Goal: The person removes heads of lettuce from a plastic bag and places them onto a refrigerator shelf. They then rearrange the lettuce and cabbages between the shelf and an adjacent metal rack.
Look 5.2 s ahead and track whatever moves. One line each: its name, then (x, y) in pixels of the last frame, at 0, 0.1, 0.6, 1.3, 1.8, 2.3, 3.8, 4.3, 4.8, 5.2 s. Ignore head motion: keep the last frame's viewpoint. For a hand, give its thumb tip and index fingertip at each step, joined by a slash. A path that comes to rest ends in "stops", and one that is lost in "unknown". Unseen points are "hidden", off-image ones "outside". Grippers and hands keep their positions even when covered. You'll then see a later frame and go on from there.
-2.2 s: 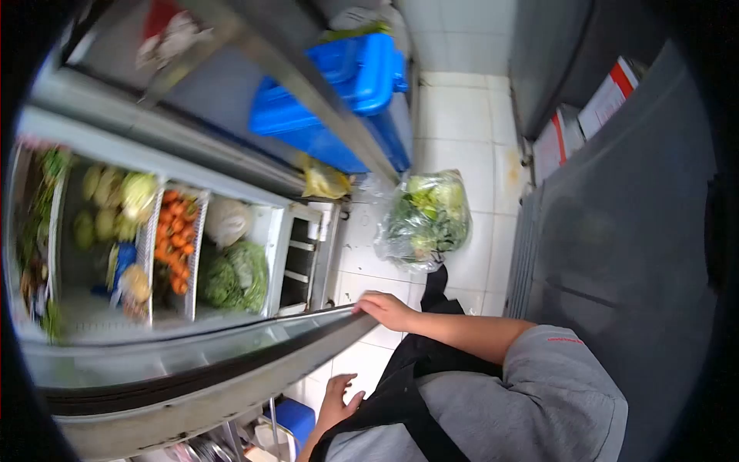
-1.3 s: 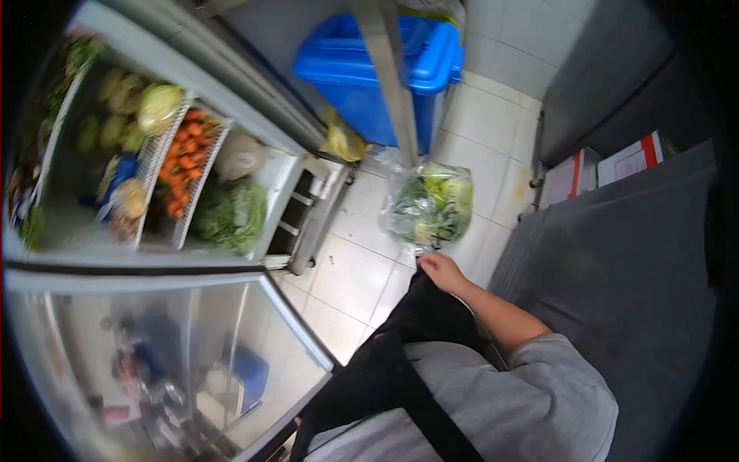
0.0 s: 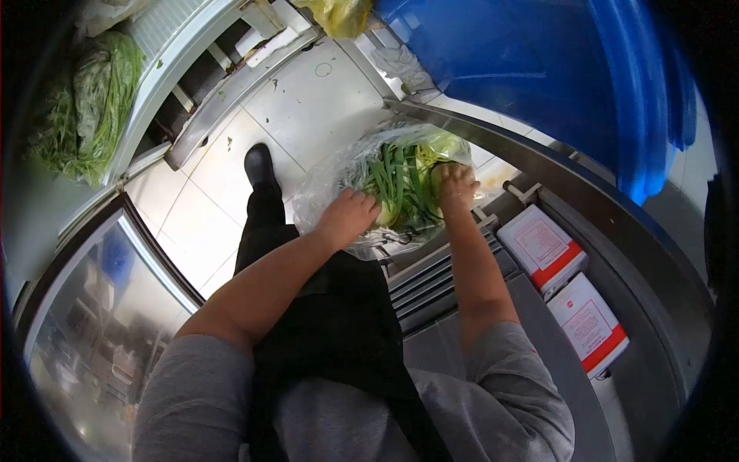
loose-leafed lettuce head: (446, 179) (445, 180) (450, 186) (310, 235) (280, 241) (252, 259) hidden hidden hidden hidden
round green lettuce head: hidden hidden hidden hidden hidden hidden hidden (362, 202) (373, 215) (376, 200)
left hand: (361, 215)/(373, 205) (362, 217)/(372, 210) (412, 242)/(416, 221) (270, 189)/(312, 196) (235, 200)/(283, 207) (199, 205)/(273, 202) (139, 230)/(123, 200) (343, 206)/(345, 194) (359, 223)/(361, 182) (364, 221)/(360, 167)
right hand: (448, 182)/(444, 161) (454, 180)/(452, 162) (450, 215)/(469, 180) (419, 127)/(454, 125) (428, 132)/(445, 144) (447, 202)/(469, 190) (319, 260)/(312, 246) (382, 191)/(382, 178) (378, 207)/(382, 206) (434, 191)/(431, 188)

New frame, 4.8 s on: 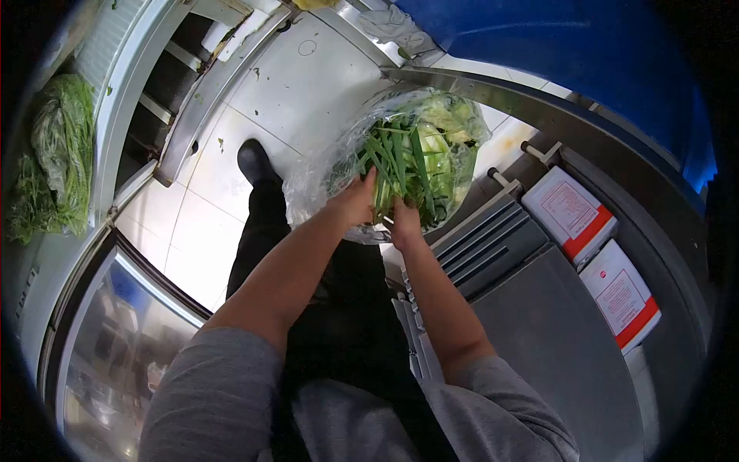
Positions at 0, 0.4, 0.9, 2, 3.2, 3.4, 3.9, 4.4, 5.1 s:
round green lettuce head: (387, 202) (388, 190) (383, 255) (253, 296) hidden hidden hidden hidden hidden
pale lettuce head: hidden (429, 150) (424, 158) (464, 204) hidden hidden hidden hidden hidden
left hand: (373, 214)/(368, 166) (377, 217)/(363, 153) (349, 273)/(370, 204) (196, 312)/(246, 276) unknown
right hand: (392, 192)/(395, 189) (454, 168)/(450, 165) (450, 127)/(464, 113) (486, 208)/(481, 196) unknown

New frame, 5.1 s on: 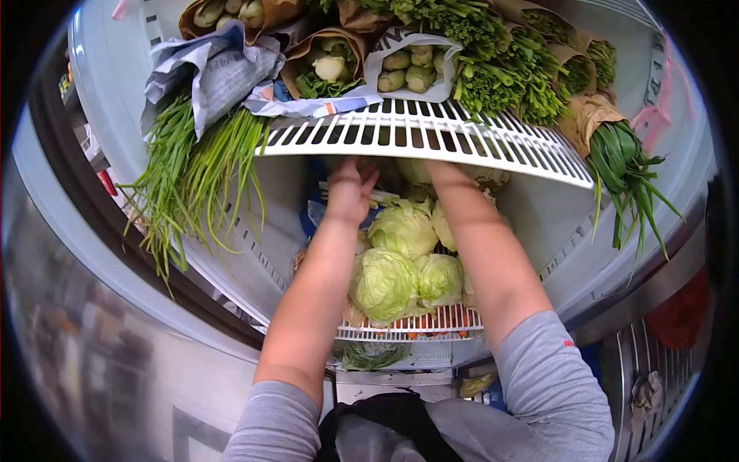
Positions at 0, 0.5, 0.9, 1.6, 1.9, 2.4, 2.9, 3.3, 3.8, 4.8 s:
green cabbage: hidden (378, 177) (533, 362) (667, 317) (667, 317) (666, 320) (668, 326) stops
cut half cabbage: hidden hidden hidden hidden hidden hidden hidden (512, 244) hidden (647, 421)
large pale blemished cabbage: (487, 168) (487, 168) (487, 168) (487, 168) (487, 168) (487, 168) (487, 168) (487, 168) (487, 168) (472, 167)
left hand: (357, 146)/(360, 142) (336, 151)/(356, 140) (507, 422)/(567, 259) (462, 224)/(462, 186) (501, 172)/(493, 128) (471, 115)/(470, 100) (439, 112)/(437, 104) (509, 227)/(512, 220) (523, 206)/(519, 184) (479, 158)/(485, 119)
right hand: (392, 121)/(399, 104) (368, 204)/(410, 152) (482, 401)/(583, 380) (646, 354)/(668, 348) (645, 348)/(670, 343) (643, 349)/(672, 346) (639, 345)/(679, 332) (549, 386)/(587, 348) unknown

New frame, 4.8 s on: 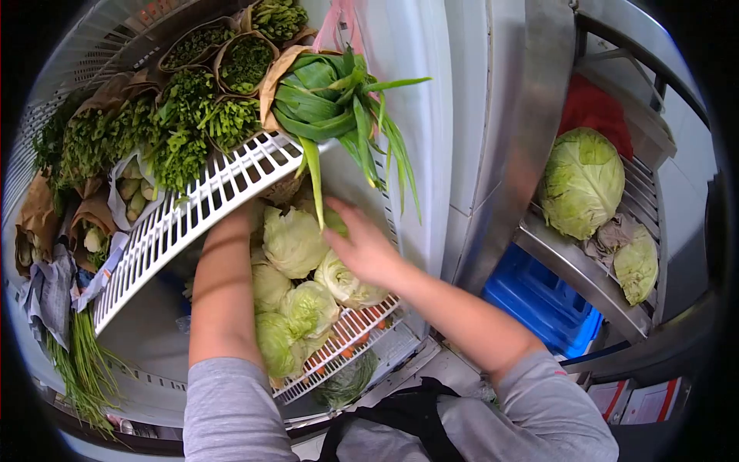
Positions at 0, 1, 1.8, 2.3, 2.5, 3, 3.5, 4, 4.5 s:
large pale blemished cabbage: (281, 188) (264, 203) (264, 221) (560, 325) (650, 295) (634, 229) (628, 231) stops
left hand: (278, 178)/(263, 140) (208, 194)/(217, 183) (205, 222)/(236, 189) (516, 447)/(593, 320) (603, 367)/(677, 282) (618, 270)/(650, 194) (565, 333)/(602, 268) (251, 225)/(255, 178) (241, 231)/(253, 189)
right hand: (326, 226)/(330, 200) (267, 166)/(265, 157) (288, 296)/(299, 228) (506, 393)/(612, 369) (599, 366)/(680, 315) (625, 280)/(672, 227) (635, 274)/(679, 239) (644, 283)/(679, 244) (650, 284)/(683, 245)

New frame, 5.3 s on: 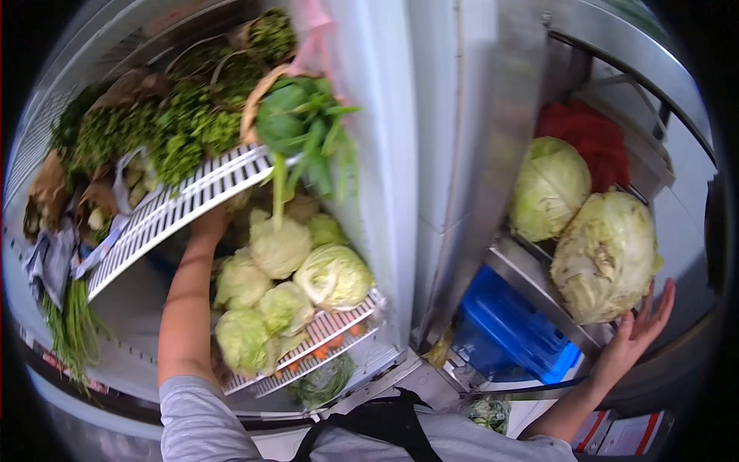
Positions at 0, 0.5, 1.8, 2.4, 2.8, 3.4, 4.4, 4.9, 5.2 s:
left hand: (229, 203)/(224, 175) (163, 199)/(153, 183) (281, 135)/(275, 118) (274, 122)/(267, 106) (293, 119)/(286, 98) (163, 194)/(149, 172) unknown
right hand: (633, 305)/(672, 285) (640, 310)/(667, 299) (637, 313)/(665, 303) (632, 319)/(659, 309) (629, 314)/(657, 308) (365, 330)/(368, 297) (238, 246)/(237, 212) (256, 202)/(260, 187) (251, 206)/(254, 189)

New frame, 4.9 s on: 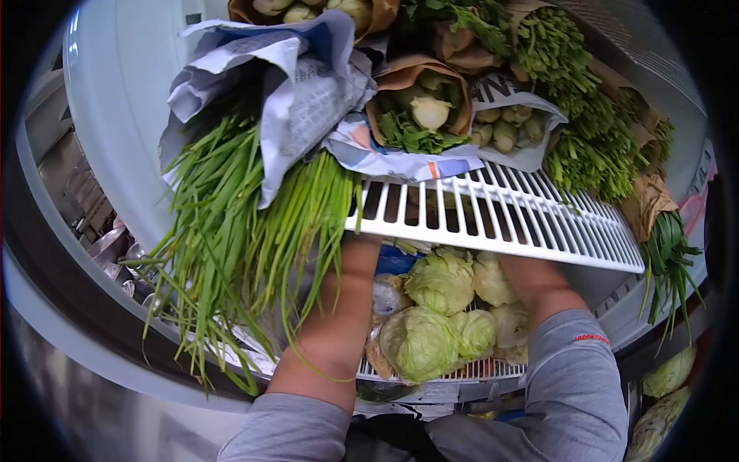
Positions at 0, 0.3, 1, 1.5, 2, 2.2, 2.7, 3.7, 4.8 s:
round green lettuce head: (419, 343) (419, 343) (419, 343) (419, 343) (419, 343) (419, 343) (419, 343) (415, 343) (492, 253)
pale lettuce head: (493, 278) (493, 278) (493, 278) (493, 278) (494, 280) (494, 275) (493, 224) (456, 222) hidden
wilted yellowish lettuce head: hidden hidden hidden (481, 216) (380, 204) (382, 204) (389, 211) (392, 200) (396, 204)
left hand: (419, 197)/(410, 175) (418, 198)/(408, 177) (433, 200)/(417, 177) (450, 171)/(438, 152) (393, 208)/(365, 188) (393, 210)/(364, 192) (402, 218)/(366, 200) (403, 221)/(363, 203) (404, 224)/(362, 207)
right hand: (484, 210)/(491, 197) (476, 209)/(485, 194) (477, 199)/(487, 182) (491, 191)/(503, 168) (471, 306)/(477, 252) (486, 296)/(492, 250) (481, 193)/(487, 178) (413, 378)/(404, 346) (467, 293)/(518, 234)

